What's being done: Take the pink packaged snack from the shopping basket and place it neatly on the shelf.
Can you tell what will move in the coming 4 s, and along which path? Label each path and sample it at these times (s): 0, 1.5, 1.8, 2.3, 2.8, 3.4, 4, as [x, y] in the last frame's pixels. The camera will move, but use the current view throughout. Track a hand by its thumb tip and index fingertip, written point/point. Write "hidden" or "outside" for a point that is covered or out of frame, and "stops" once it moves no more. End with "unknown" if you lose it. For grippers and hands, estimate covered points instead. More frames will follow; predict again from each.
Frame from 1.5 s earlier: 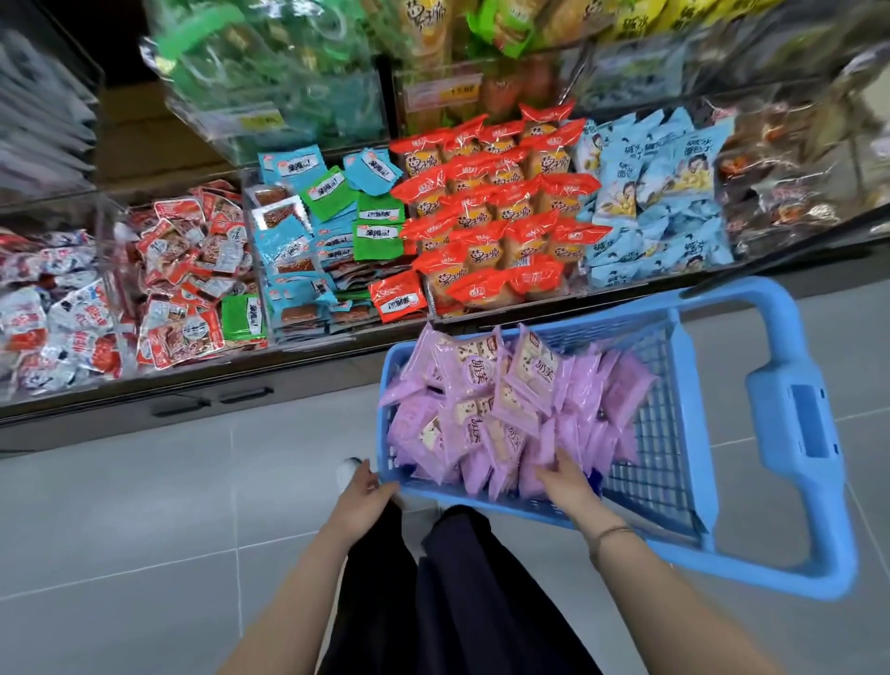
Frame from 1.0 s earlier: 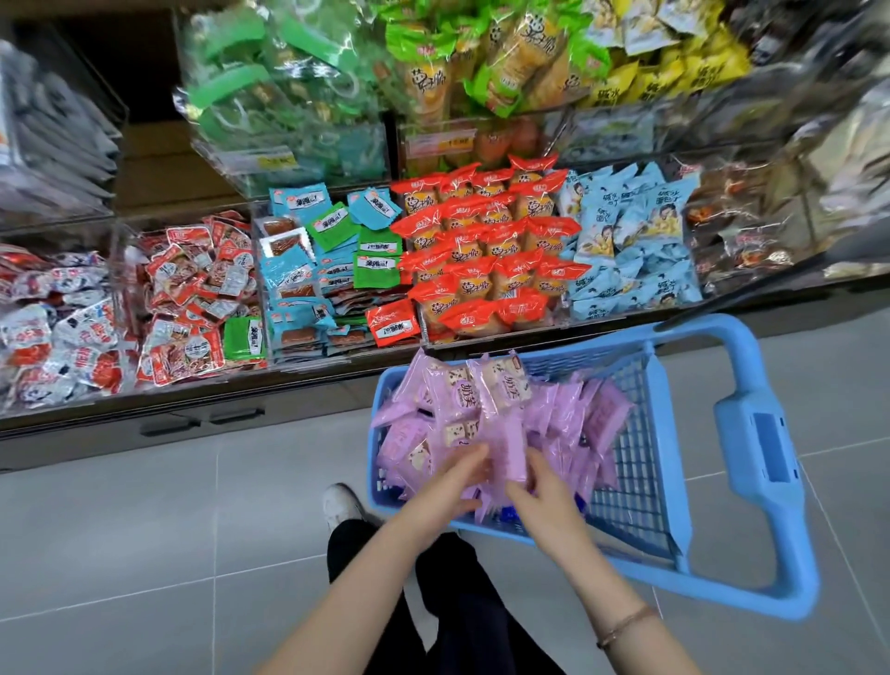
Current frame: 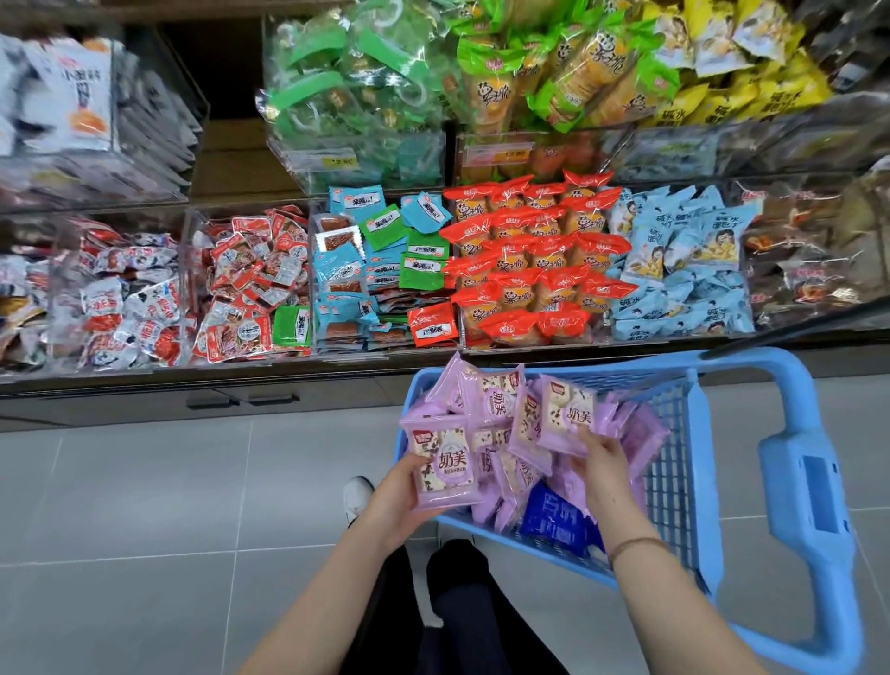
stack of pink snack packets: [445, 462] [454, 466] [424, 455] [370, 460] [273, 444] [75, 290] outside
pink snack packet: hidden hidden [510, 458] [518, 462] [520, 444] [253, 296] [117, 43]
left hand: [432, 465]/[450, 455] [448, 452]/[454, 448] [430, 472]/[430, 449] [377, 465]/[385, 452] [271, 456]/[284, 435] [9, 285]/[91, 285] outside
right hand: [577, 430]/[577, 438] [482, 481]/[476, 492] [493, 459]/[484, 469] [514, 474]/[510, 479] [533, 454]/[524, 453] [268, 319]/[264, 300] [140, 63]/[121, 47]

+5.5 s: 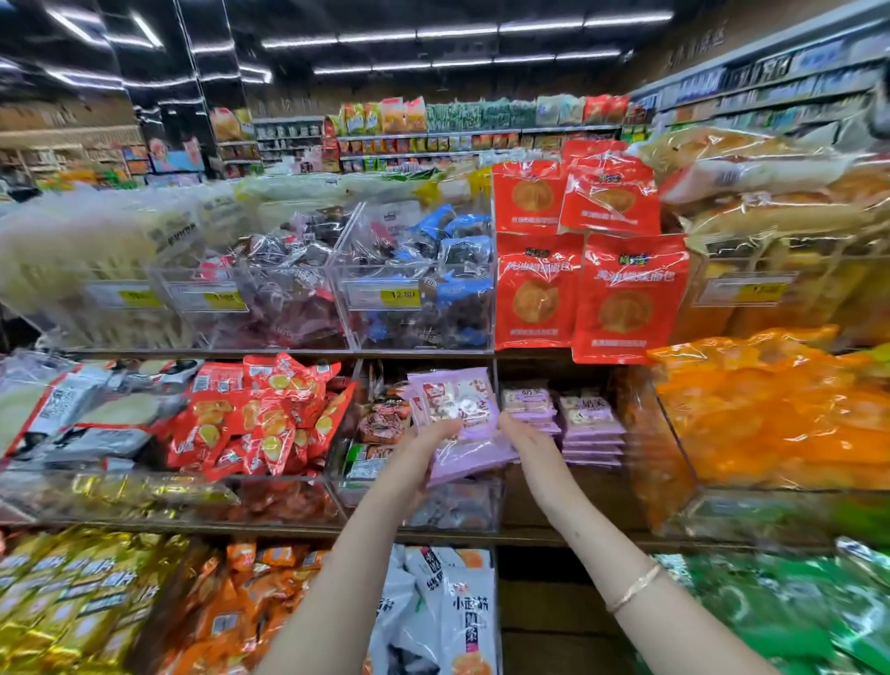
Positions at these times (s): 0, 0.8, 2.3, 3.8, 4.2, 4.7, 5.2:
stack of pink snack packets: [459, 422] [464, 429] [461, 432] [592, 402] [592, 390] stops
left hand: [468, 423]/[457, 430] [480, 429]/[462, 428] [463, 422]/[428, 425] [507, 481]/[475, 491] [506, 476]/[477, 488] [506, 479]/[477, 487] [512, 475]/[489, 453]
right hand: [494, 416]/[481, 425] [589, 415]/[589, 417] [551, 399]/[552, 395] [611, 404]/[603, 406] [591, 428]/[612, 428] [579, 421]/[583, 433] [576, 456]/[573, 453]

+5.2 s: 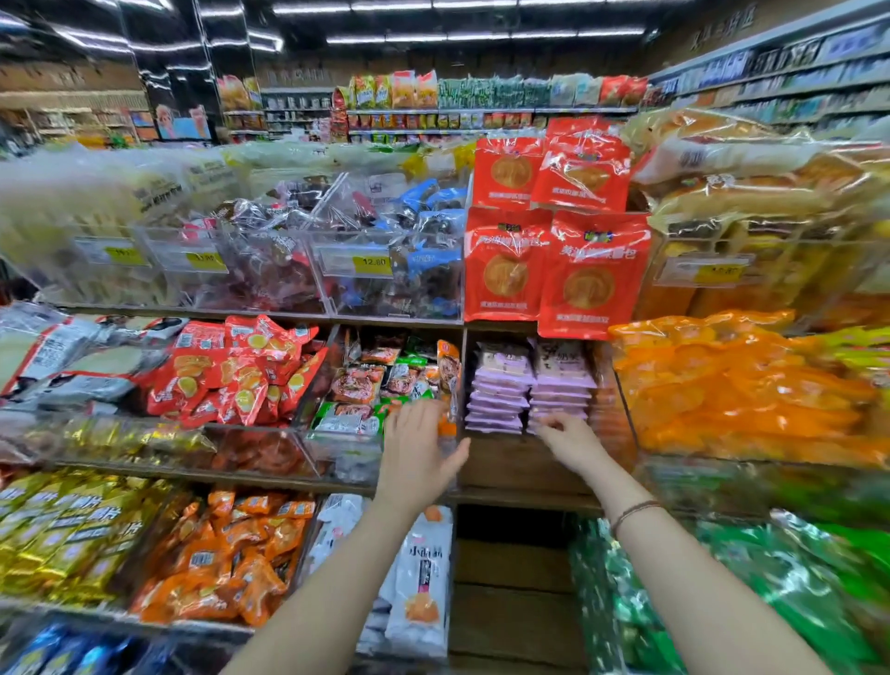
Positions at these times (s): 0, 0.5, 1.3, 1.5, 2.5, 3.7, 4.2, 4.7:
left hand: [466, 436]/[448, 415] outside outside outside outside outside outside outside
right hand: [535, 424]/[534, 422] outside unknown

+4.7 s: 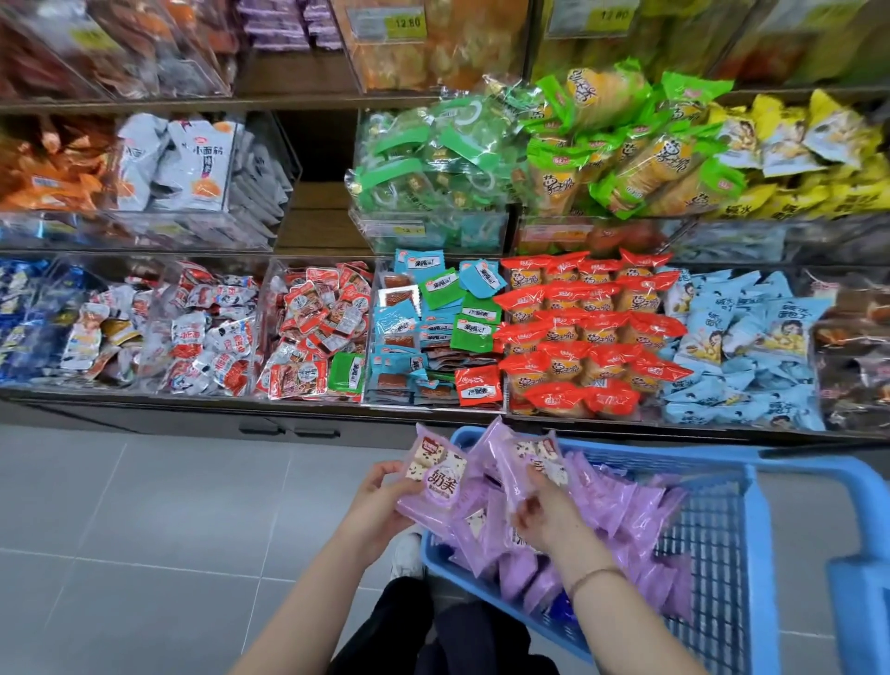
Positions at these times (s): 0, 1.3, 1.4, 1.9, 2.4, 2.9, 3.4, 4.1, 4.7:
stack of pink snack packets: [437, 477] [404, 520] [406, 516] [484, 521] [441, 549] [438, 539] [430, 520] [163, 462] [113, 256]
pink snack packet: hidden hidden hidden hidden [554, 575] [575, 576] [464, 501] [261, 430] [284, 236]
left hand: [421, 494]/[409, 476] [404, 517]/[403, 503] [408, 516]/[405, 500] [490, 504]/[479, 500] [454, 564]/[443, 538] [457, 553]/[440, 528] [437, 535]/[439, 509] [153, 483]/[196, 458] [106, 262]/[150, 263]
right hand: [521, 465]/[519, 481] [523, 509]/[527, 529] [533, 509]/[547, 526] [500, 505]/[520, 517] [549, 553]/[551, 583] [587, 567]/[592, 551] [489, 513]/[471, 494] [240, 445]/[257, 430] [287, 249]/[281, 247]

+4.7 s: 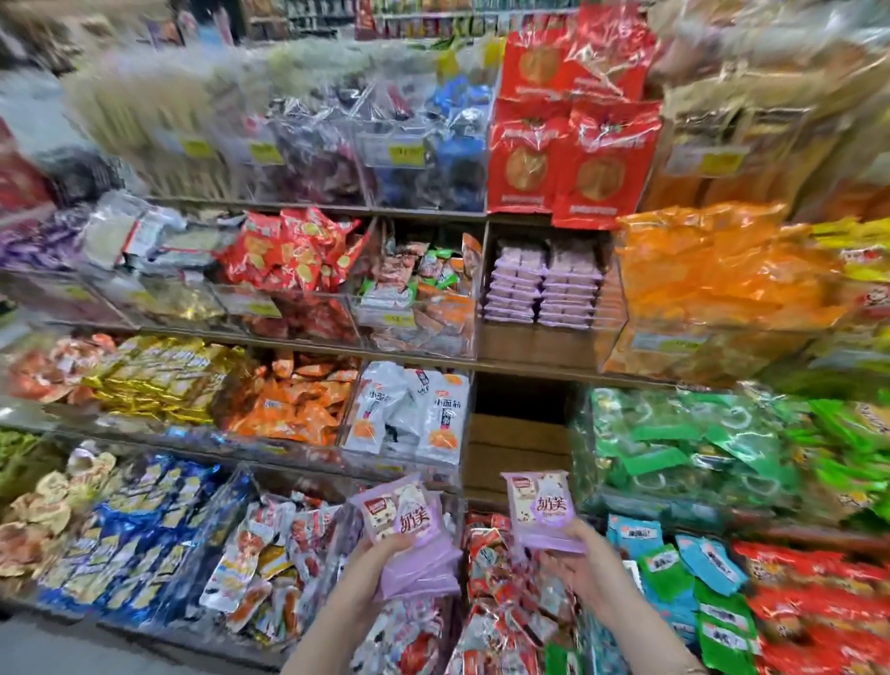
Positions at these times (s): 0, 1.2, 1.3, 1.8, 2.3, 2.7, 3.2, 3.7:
stack of pink snack packets: [407, 534] [438, 266] [440, 268] [438, 265] [449, 257] [450, 272] stops
pink snack packet: [542, 509] [522, 248] [520, 249] [514, 243] stops
pink snack packet: hidden hidden hidden hidden hidden [519, 255] [571, 255] [573, 243]
left hand: [428, 557]/[419, 533] [447, 270]/[447, 272] [446, 272]/[446, 272] [442, 264]/[444, 271] [457, 264]/[450, 262] [459, 290]/[447, 269] stops
right hand: [554, 529]/[542, 524] [525, 249]/[541, 244] [521, 257]/[535, 244] [515, 252]/[528, 233] [472, 260]/[475, 269] [540, 273]/[535, 268] [581, 265]/[580, 270] [560, 260]/[564, 267]

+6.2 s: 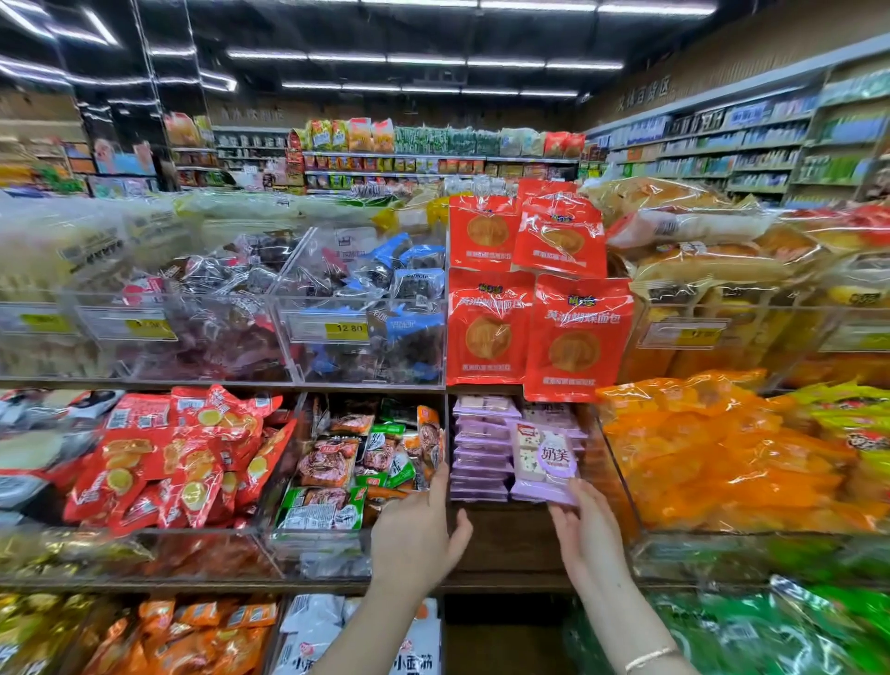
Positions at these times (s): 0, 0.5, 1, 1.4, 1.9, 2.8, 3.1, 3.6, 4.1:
stack of pink snack packets: [545, 462] [549, 439] [555, 417] [556, 418] [556, 418] [556, 418] hidden hidden hidden
left hand: [462, 523]/[442, 478] [456, 524]/[436, 519] [456, 527]/[437, 521] [455, 521]/[435, 518] [456, 516]/[437, 515] outside unknown
right hand: [568, 481]/[567, 474] [572, 445]/[569, 440] [574, 421]/[581, 412] [548, 469]/[552, 455] [545, 440]/[539, 434] outside unknown

